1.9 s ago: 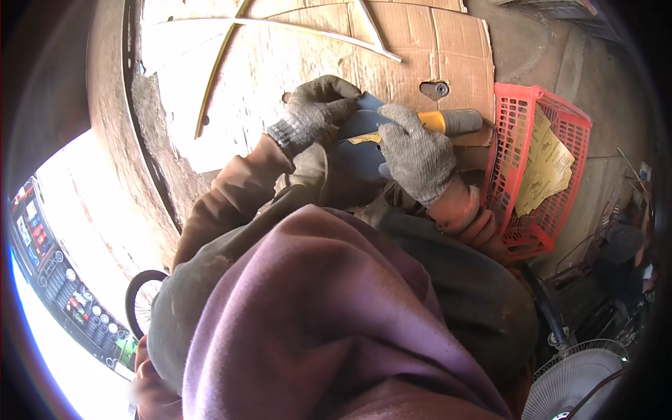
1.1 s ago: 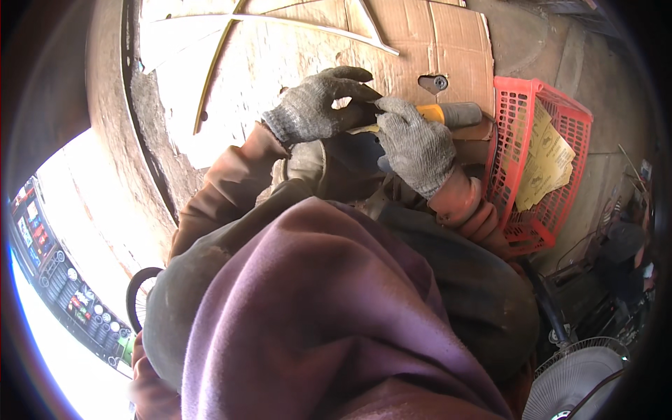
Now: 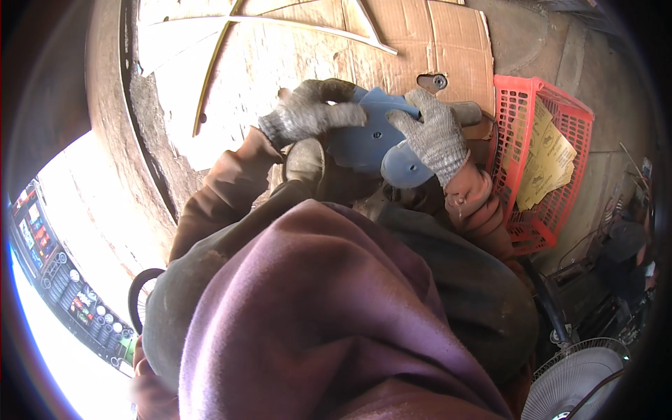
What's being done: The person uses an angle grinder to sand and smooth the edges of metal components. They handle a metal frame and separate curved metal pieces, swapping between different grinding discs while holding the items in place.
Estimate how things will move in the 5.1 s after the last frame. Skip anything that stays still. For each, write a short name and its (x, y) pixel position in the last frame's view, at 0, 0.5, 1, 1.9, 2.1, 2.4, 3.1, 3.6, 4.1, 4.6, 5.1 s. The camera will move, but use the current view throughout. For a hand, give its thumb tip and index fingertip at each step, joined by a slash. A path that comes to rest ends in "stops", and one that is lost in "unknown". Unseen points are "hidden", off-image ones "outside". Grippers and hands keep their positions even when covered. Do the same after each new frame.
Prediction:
bunch of worn round blue sanding discs: (407, 166) (393, 164) (388, 165) (388, 163) (387, 163) (397, 164) (411, 170) (409, 177) (406, 173) (407, 176) (389, 168)
left hand: (358, 115)/(360, 104) (360, 120)/(371, 109) (345, 105)/(353, 91) (357, 123)/(371, 97) (355, 115)/(364, 98) (373, 94)/(375, 85) (364, 93)/(365, 89) (353, 97)/(354, 94) (355, 100)/(355, 100) (359, 103)/(357, 99) (357, 113)/(360, 110)
right hand: (392, 115)/(405, 106) (385, 130)/(381, 118) (388, 137)/(388, 130) (386, 132)/(391, 126) (387, 131)/(391, 125) (385, 125)/(393, 109) (392, 116)/(409, 109) (398, 124)/(415, 121) (397, 124)/(412, 118) (397, 124)/(414, 119) (387, 134)/(385, 128)

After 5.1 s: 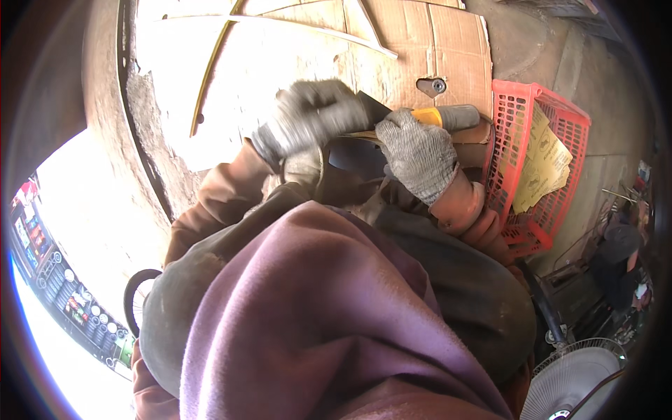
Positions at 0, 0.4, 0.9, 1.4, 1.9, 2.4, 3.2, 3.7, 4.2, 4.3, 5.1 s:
stack of square blue sandpaper sheets: (362, 138) (362, 136) (362, 136) (363, 137) (362, 137) (362, 137) (363, 136) (370, 138) (373, 136) stops
bunch of worn round blue sanding discs: (388, 171) (389, 171) (389, 171) (389, 170) (389, 170) (389, 170) (389, 171) (411, 173) (409, 177) (410, 177) (422, 159)
left hand: (358, 116)/(360, 113) (345, 104)/(355, 106) (340, 115)/(353, 109) (343, 117)/(354, 112) (344, 105)/(357, 104) (343, 115)/(355, 109) (352, 104)/(360, 103) (352, 106)/(359, 106) (350, 108)/(358, 105) (350, 110)/(357, 107) (356, 111)/(360, 106)
right hand: (387, 138)/(384, 132) (389, 140)/(387, 133) (389, 141)/(387, 134) (387, 140)/(387, 133) (388, 140)/(387, 132) (386, 140)/(388, 133) (387, 143)/(388, 132) (386, 127)/(401, 116) (390, 127)/(403, 114) (390, 127)/(403, 114) (398, 121)/(417, 74)

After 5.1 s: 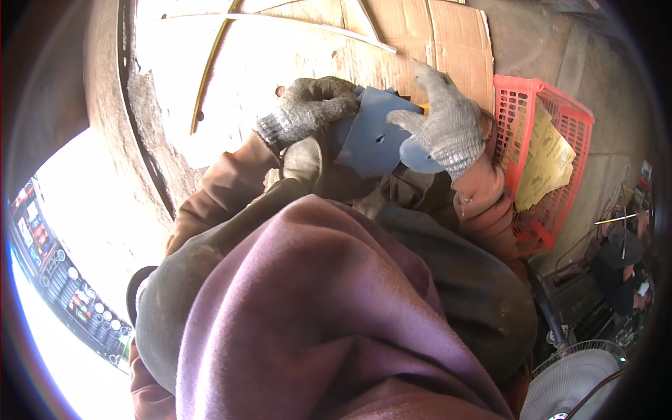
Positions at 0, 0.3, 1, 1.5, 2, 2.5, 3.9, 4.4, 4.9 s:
bunch of worn round blue sanding discs: (422, 155) (392, 156) (388, 161) (412, 165) (414, 165) (413, 163) (411, 170) stops
left hand: (354, 107)/(359, 102) (357, 111)/(368, 105) (351, 109)/(358, 106) (341, 102)/(345, 108) (339, 101)/(343, 108) (339, 104)/(343, 108) (368, 129)/(355, 99) (370, 129)/(362, 96) (369, 141)/(366, 128)
right hand: (397, 117)/(416, 70) (378, 128)/(381, 110) (383, 132)/(388, 125) (389, 115)/(406, 110) (391, 116)/(408, 109) (392, 114)/(410, 109) (387, 122)/(412, 105) (380, 127)/(410, 103) (376, 126)/(398, 91)

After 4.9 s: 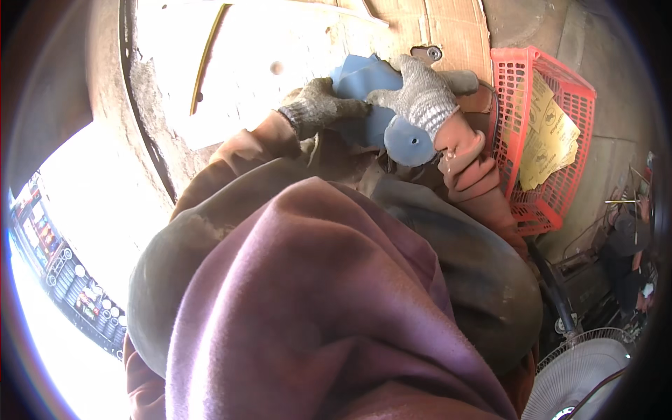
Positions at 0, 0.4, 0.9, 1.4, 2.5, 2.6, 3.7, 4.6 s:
stack of square blue sandpaper sheets: (365, 101) (364, 83) (368, 77) (355, 64) (366, 88) (367, 92) (372, 75) (372, 74)
bunch of worn round blue sanding discs: (411, 141) (395, 139) (404, 135) (373, 95) (365, 135) (364, 136) (368, 146) (358, 127)
yellow and grey angle grinder: (456, 82) (452, 88) (457, 84) (463, 85) (440, 91) (440, 91) (430, 75) (438, 72)
left hand: (364, 112)/(362, 101) (357, 86)/(360, 72) (359, 82)/(360, 69) (354, 76)/(356, 60) (354, 89)/(362, 76) (356, 94)/(362, 82) (361, 75)/(363, 63) (358, 76)/(356, 58)
right hand: (371, 98)/(393, 64) (371, 86)/(406, 61) (380, 78)/(410, 52) (369, 47)/(386, 24) (370, 88)/(389, 65) (373, 94)/(392, 71) (405, 150)/(393, 131) (388, 124)/(393, 125)

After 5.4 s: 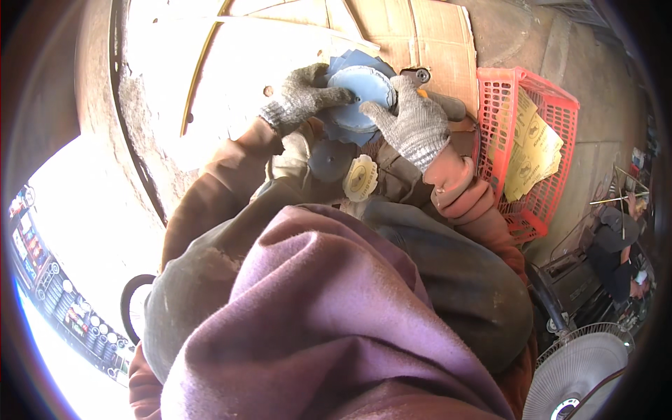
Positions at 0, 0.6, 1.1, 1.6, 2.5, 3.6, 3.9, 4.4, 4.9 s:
stack of square blue sandpaper sheets: (357, 100) (358, 100) (357, 100) (356, 96) (358, 95) (370, 94) (367, 95) (356, 98) (356, 99)
yellow and grey angle grinder: (437, 104) (437, 104) (437, 104) (449, 114) hidden (430, 116) stops
left hand: (351, 97)/(346, 75) (352, 102)/(348, 82) (353, 104)/(341, 86) (360, 102)/(351, 73) (355, 97)/(351, 79) (350, 99)/(359, 78) (349, 100)/(358, 73) (359, 97)/(339, 76) (342, 92)/(334, 70)
right hand: (374, 106)/(391, 89) (369, 108)/(384, 85) (366, 103)/(388, 73) (358, 101)/(385, 74) (356, 95)/(380, 73) (413, 79)/(428, 73) (410, 80)/(423, 75) (382, 98)/(375, 88) (370, 111)/(366, 98)

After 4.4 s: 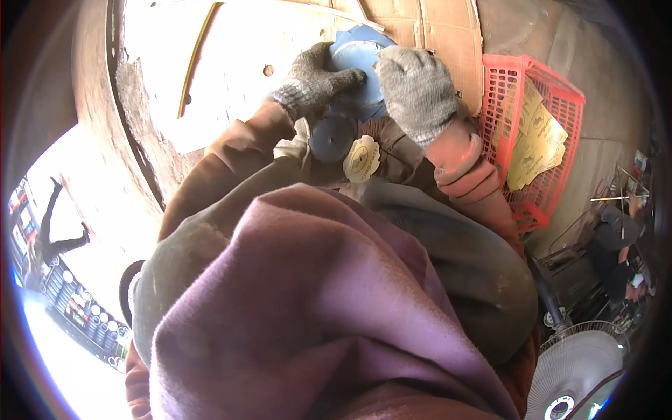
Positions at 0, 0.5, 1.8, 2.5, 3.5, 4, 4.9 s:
bunch of worn round blue sanding discs: (360, 75) (360, 74) (388, 68) (388, 68) (388, 68) (388, 68) hidden
round blue sanding disc: (333, 139) (333, 139) (362, 83) (372, 75) (363, 72) (363, 72) hidden
ragged yellow-backed sanding disc: (361, 159) (361, 159) (361, 159) (361, 159) (361, 159) (354, 139) (363, 70)
left hand: (362, 77)/(341, 56) (345, 72)/(336, 50) (345, 87)/(344, 63) (344, 76)/(345, 69) (286, 93)/(284, 83) (290, 100)/(286, 91) (319, 48)/(318, 39)
right hand: (385, 78)/(379, 68) (373, 92)/(369, 78) (387, 113)/(386, 94) (391, 89)/(388, 78) (512, 174)/(524, 164) (379, 145)/(383, 142) (377, 79)/(383, 92)

